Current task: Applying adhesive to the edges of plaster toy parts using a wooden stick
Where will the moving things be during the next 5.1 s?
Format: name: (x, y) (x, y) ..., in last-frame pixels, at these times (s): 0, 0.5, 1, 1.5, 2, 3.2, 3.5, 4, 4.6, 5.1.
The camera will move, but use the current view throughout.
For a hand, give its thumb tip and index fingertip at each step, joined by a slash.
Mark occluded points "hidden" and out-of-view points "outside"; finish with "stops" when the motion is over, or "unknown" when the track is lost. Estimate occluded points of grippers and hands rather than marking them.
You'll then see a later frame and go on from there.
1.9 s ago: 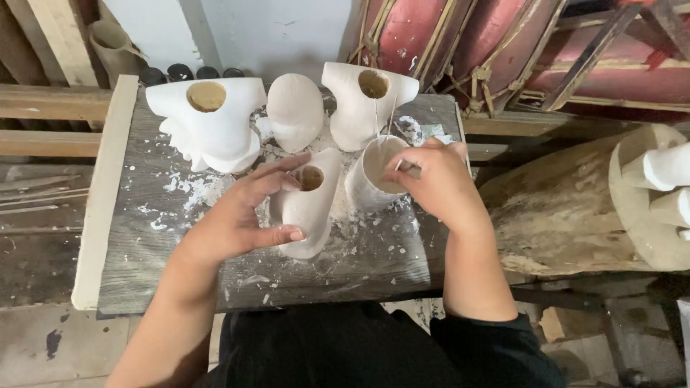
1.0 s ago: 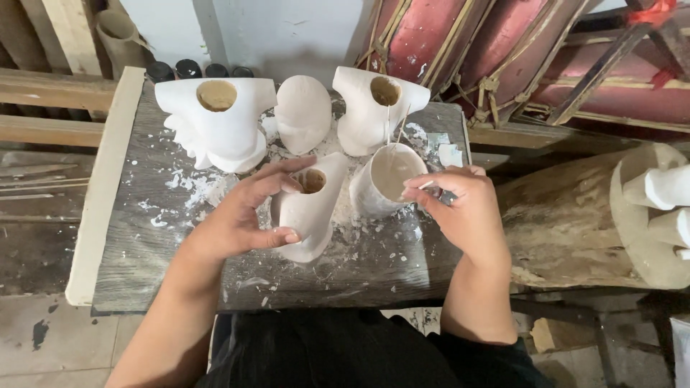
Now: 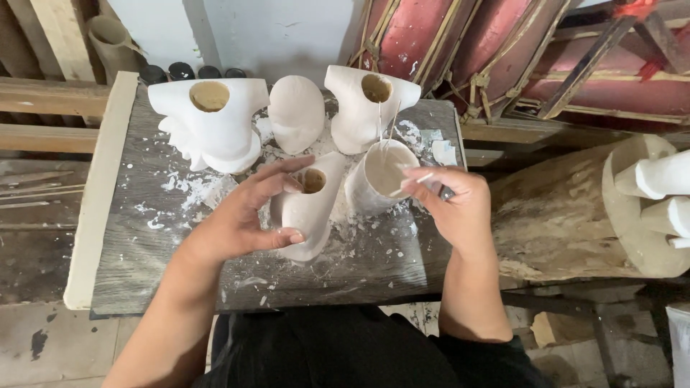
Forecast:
thin white-coated wooden stick: (413, 183) (414, 201) (415, 197) (416, 186) (427, 186) (434, 187) (391, 256) (383, 232) (380, 236) (383, 215)
left hand: (307, 235)/(302, 198) (308, 236)/(304, 198) (306, 240)/(303, 201) (305, 238)/(304, 200) (303, 243)/(302, 204) (297, 256)/(298, 211) (293, 257)/(297, 210) (294, 259)/(297, 208) (292, 259)/(297, 212) (301, 247)/(303, 203)
right hand: (406, 187)/(406, 178) (411, 204)/(413, 199) (410, 199)/(403, 194) (426, 193)/(404, 194) (437, 185)/(430, 189) (481, 179)/(477, 171) (415, 261)/(440, 261) (400, 238)/(426, 242) (393, 238)/(418, 247) (400, 215)/(423, 223)

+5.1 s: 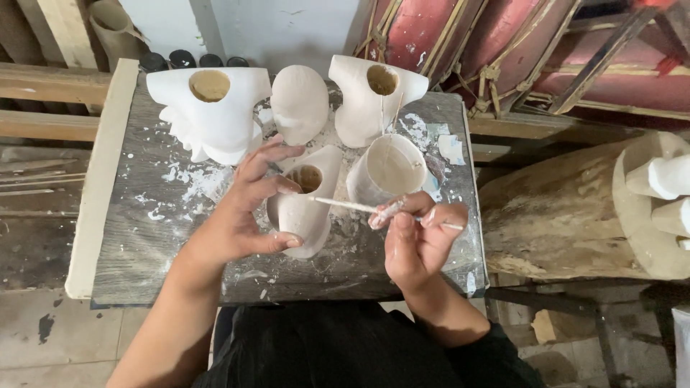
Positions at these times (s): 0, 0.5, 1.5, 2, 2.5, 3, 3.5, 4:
thin white-coated wooden stick: (386, 212) (383, 234) (387, 210) (381, 218) (377, 247) (358, 198) (364, 274) (378, 243)
left hand: (301, 244)/(304, 198) (299, 243)/(302, 196) (295, 238)/(297, 196) (289, 235)/(291, 193) stops
right hand: (403, 212)/(427, 221) (402, 239)/(428, 242) (399, 212)/(421, 218) (393, 224)/(417, 230) (395, 252)/(416, 262) (377, 186)/(392, 176) (373, 281)/(396, 295) (388, 250)/(407, 255)

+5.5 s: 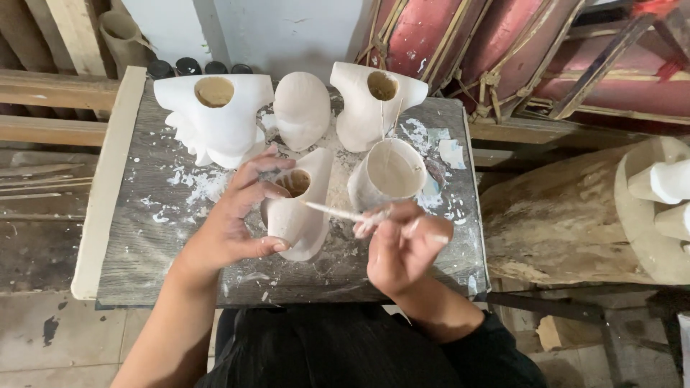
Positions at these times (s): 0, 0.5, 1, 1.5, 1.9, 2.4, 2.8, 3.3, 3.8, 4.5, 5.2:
white plaster toy torso: (299, 205) (297, 202) (292, 202) (293, 202) (293, 201) (295, 204) (300, 201) (307, 195) (310, 183) (324, 197) (317, 188)
thin white-coated wooden stick: (376, 222) (365, 247) (366, 247) (365, 261) (371, 233) (424, 160) (391, 165) (392, 163) (398, 157) (415, 168) (415, 183)
left hand: (287, 244)/(290, 203) (287, 239)/(286, 202) (280, 237)/(286, 198) (284, 239)/(287, 198) (286, 236)/(284, 199) (281, 243)/(286, 200) (289, 238)/(290, 197) (319, 239)/(306, 199) (321, 227)/(309, 187) (330, 247)/(320, 201) (323, 233)/(311, 196)
right hand: (389, 222)/(406, 225) (382, 255)/(395, 269) (379, 252)/(395, 261) (379, 262)/(396, 276) (381, 236)/(402, 243) (438, 147)/(444, 138) (379, 172)/(383, 172) (377, 177)/(381, 168) (381, 160)/(378, 160) (406, 171)/(400, 167) (408, 180)/(400, 175)

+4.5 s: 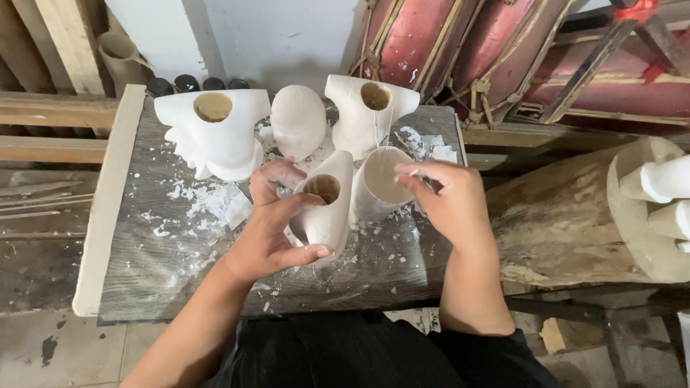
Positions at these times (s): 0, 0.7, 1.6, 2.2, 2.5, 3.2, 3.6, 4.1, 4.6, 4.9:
white plaster toy torso: (322, 206) (315, 197) (311, 200) (309, 200) (308, 200) (296, 195) stops
thin white-coated wooden stick: (411, 175) (411, 190) (416, 201) (416, 198) (415, 202) (423, 194) (441, 177) (383, 223) (360, 229) (371, 207)
left hand: (330, 254)/(319, 210) (323, 241)/(310, 205) (317, 250)/(306, 208) (314, 250)/(305, 206) (311, 250)/(303, 207) (284, 236)/(279, 199) (285, 239)/(283, 201) (277, 232)/(281, 198) (272, 236)/(277, 201) (275, 239)/(280, 202)
right hand: (402, 178)/(396, 174) (404, 187)/(396, 182) (410, 201)/(406, 198) (411, 194)/(413, 193) (408, 200)/(412, 200) (424, 192)/(422, 187) (480, 169)/(479, 171) (434, 223)/(433, 219) (388, 231)/(408, 232) (394, 216)/(411, 224)

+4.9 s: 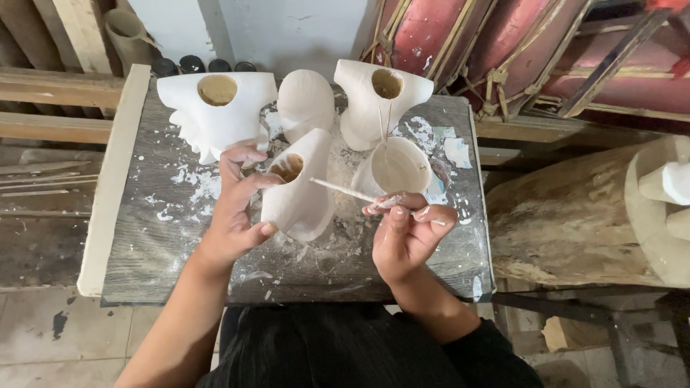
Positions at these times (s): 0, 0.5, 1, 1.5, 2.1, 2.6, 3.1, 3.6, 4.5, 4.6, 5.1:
white plaster toy torso: (300, 185) (302, 187) (303, 187) (301, 185) (300, 185) (306, 191) (299, 192) (291, 196) (287, 195) (286, 193) (288, 188)
thin white-coated wooden stick: (377, 200) (380, 204) (373, 219) (369, 243) (365, 217) (339, 184) (326, 183) (316, 186) (315, 187) (317, 192) (382, 192)
left hand: (277, 229)/(284, 191) (280, 232)/(287, 193) (282, 231)/(287, 193) (278, 229)/(283, 194) (276, 229)/(282, 193) (286, 243)/(292, 201) (274, 247)/(280, 204) (265, 254)/(273, 209) (262, 253)/(271, 209) (262, 249)/(269, 206) (265, 234)/(271, 195)
right hand: (401, 210)/(419, 219) (401, 215)/(420, 228) (400, 231)/(416, 245) (390, 252)/(410, 267) (391, 216)/(410, 212) (353, 160)/(361, 122) (334, 156)/(347, 125) (322, 154)/(334, 135) (319, 150)/(332, 137) (325, 152)/(332, 140) (400, 183)/(414, 186)

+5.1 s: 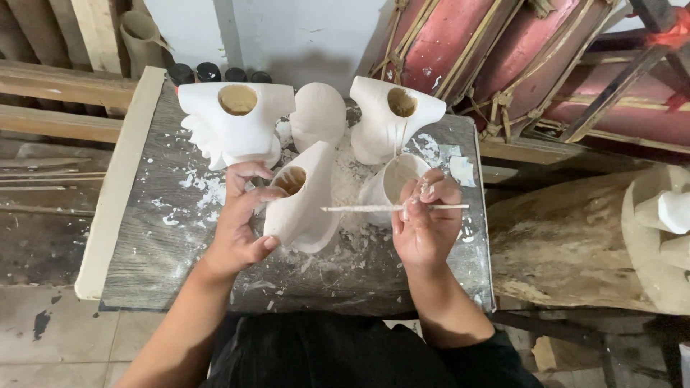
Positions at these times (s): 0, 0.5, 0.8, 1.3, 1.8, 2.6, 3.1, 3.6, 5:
white plaster toy torso: (301, 198) (304, 197) (305, 198) (303, 199) (305, 198) (315, 200) (307, 198) (305, 198) (309, 202)
thin white-coated wooden stick: (395, 208) (383, 196) (380, 212) (379, 227) (378, 225) (381, 235) (372, 249) (373, 244) (372, 258)
left hand: (276, 244)/(282, 204) (279, 244)/(286, 202) (279, 243)/(288, 203) (278, 245)/(287, 202) (277, 242)/(289, 202) (296, 241)/(304, 202) (286, 239)/(295, 204) (283, 240)/(293, 203) (289, 247)/(298, 210)
right hand: (413, 200)/(427, 204) (387, 219)/(391, 218) (394, 237)/(397, 230) (385, 241)/(392, 236) (385, 235)/(384, 232) (381, 241)/(384, 238) (359, 247)/(361, 252) (365, 244)/(365, 249) (368, 258)/(369, 268)

